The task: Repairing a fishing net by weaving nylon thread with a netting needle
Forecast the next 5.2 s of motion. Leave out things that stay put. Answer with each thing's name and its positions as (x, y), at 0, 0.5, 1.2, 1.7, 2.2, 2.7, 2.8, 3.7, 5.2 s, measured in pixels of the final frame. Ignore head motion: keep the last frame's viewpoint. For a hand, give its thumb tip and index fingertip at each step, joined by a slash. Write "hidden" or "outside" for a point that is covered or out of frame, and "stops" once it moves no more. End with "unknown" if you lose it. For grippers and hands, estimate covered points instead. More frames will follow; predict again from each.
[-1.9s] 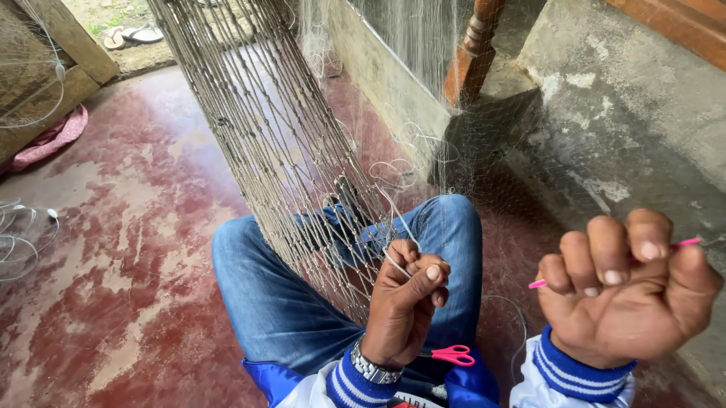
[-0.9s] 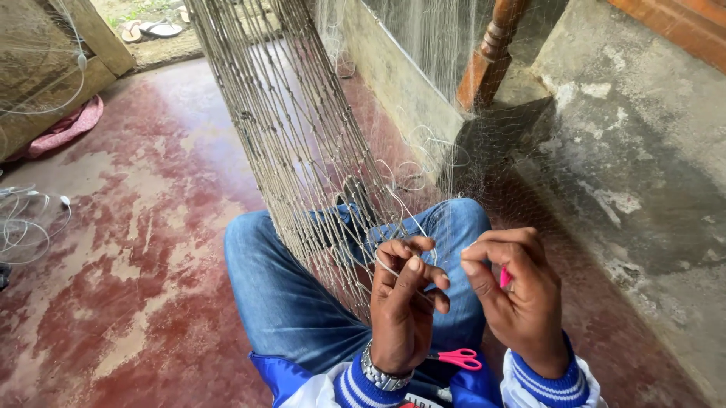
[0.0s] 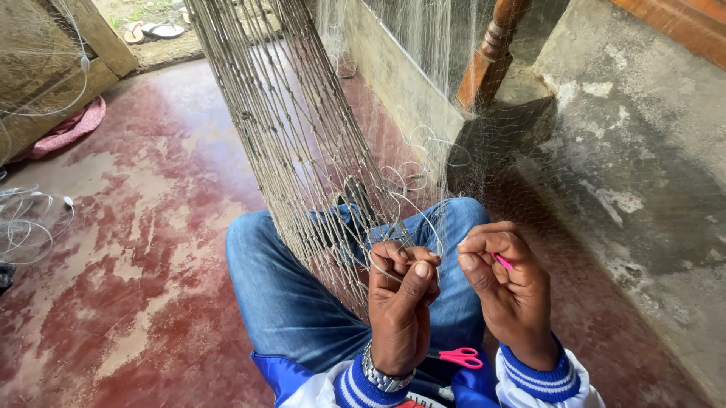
pink netting needle: (503, 262) (472, 251) (429, 272) (444, 296) (542, 354) (471, 263) (460, 260) (491, 282) (486, 273)
right hand: (467, 257)/(465, 250) (467, 257)/(460, 246) (435, 292)/(417, 272) (453, 294)/(439, 297) (535, 319)/(535, 323) (445, 274)/(449, 237) (446, 276)/(452, 239) (451, 286)/(476, 230) (450, 257)/(444, 248)

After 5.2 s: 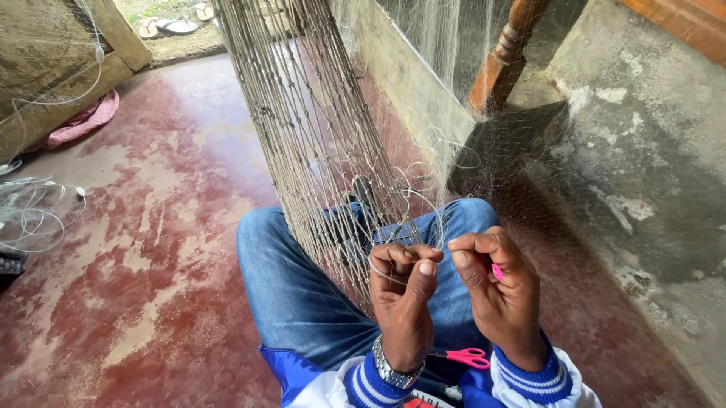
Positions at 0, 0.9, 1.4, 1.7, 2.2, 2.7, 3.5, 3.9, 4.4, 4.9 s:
pink netting needle: (497, 272) (447, 250) (503, 324) (456, 274) (555, 346) (520, 355) (535, 301) (453, 254) (588, 297) (672, 347)
right hand: (462, 255)/(456, 246) (463, 268)/(457, 234) (510, 337)/(496, 318) (461, 283)/(456, 282) (549, 358)/(527, 332) (563, 373)/(530, 349) (532, 301)/(515, 279) (452, 260)/(447, 238) (587, 317)/(571, 293) (683, 367)/(644, 340)

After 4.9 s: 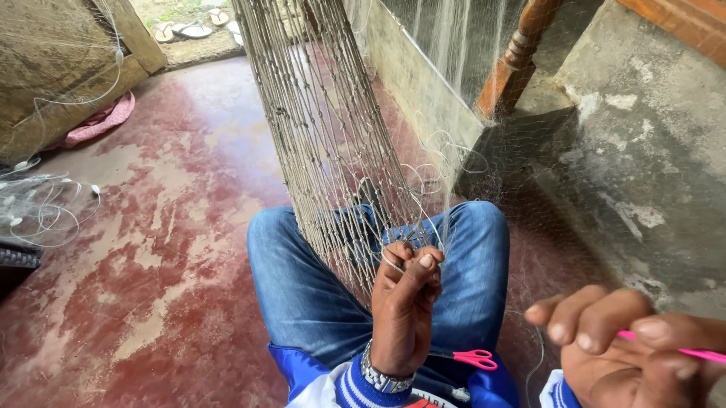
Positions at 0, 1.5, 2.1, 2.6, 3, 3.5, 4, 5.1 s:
pink netting needle: (672, 346) (440, 287) (492, 374) (468, 247) (448, 271) (513, 294) (577, 319) (464, 261)
left hand: (429, 259)/(410, 259) (438, 287)/(423, 261) (441, 263)/(411, 257) (416, 258)/(408, 262) (417, 255)/(410, 261) (438, 277)/(411, 259) (438, 270)/(411, 258) (414, 261)/(406, 265)
right hand: (682, 365)/(644, 338) (450, 290)/(440, 271) (516, 377)/(486, 344) (461, 247)/(451, 239) (459, 277)/(446, 262) (514, 307)/(495, 300) (574, 331)/(545, 322) (459, 265)/(454, 251)

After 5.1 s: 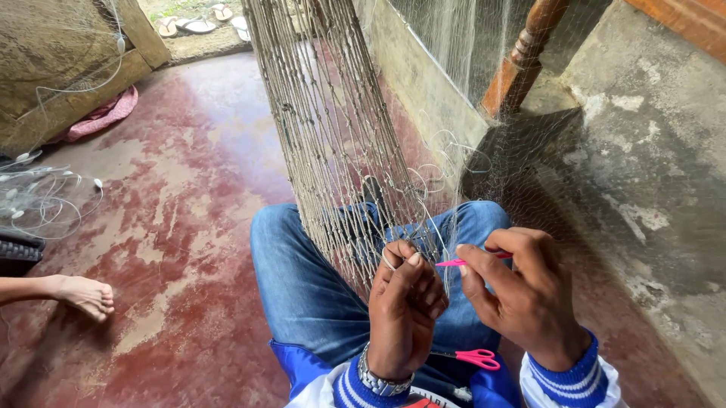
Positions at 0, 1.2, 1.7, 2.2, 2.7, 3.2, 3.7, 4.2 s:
pink netting needle: (471, 260) (591, 332) (480, 381) (521, 285) (625, 361) (596, 334) outside (647, 256)
left hand: (420, 259)/(412, 263) (423, 248)/(422, 252) (404, 239)/(404, 243) (425, 248)/(432, 246) (444, 251)/(452, 254) (432, 263)/(432, 261) (453, 288)/(433, 266) (452, 279)/(432, 268)
right hand: (466, 264)/(461, 250) (594, 336)/(582, 319) (467, 391)/(451, 366) (523, 289)/(498, 274) (638, 370)/(638, 362) (590, 342)/(547, 302) outside/(721, 374) (638, 267)/(636, 249)

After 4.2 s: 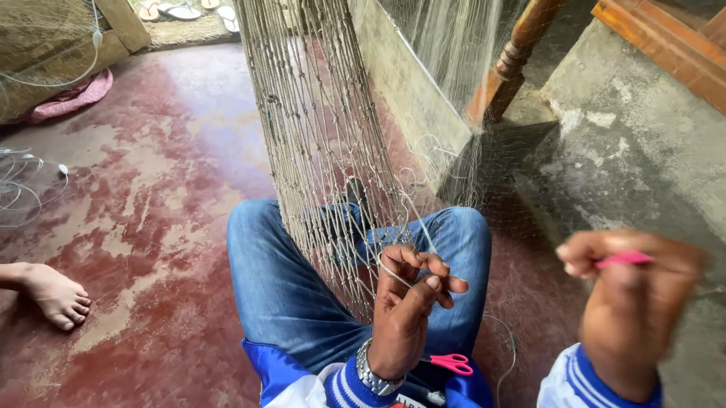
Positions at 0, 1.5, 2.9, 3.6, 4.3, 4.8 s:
pink netting needle: (624, 261) (454, 387) (539, 336) (614, 337) (479, 288) (470, 259)
left hand: (435, 279)/(415, 267) (438, 277)/(422, 269) (439, 279)/(422, 265) (446, 278)/(424, 267) (419, 271)/(413, 256) (416, 264)/(417, 245)
right hand: (615, 271)/(614, 254) outside (513, 332)/(500, 331) (580, 333)/(549, 313) (485, 298)/(475, 278) (454, 271)/(445, 274)

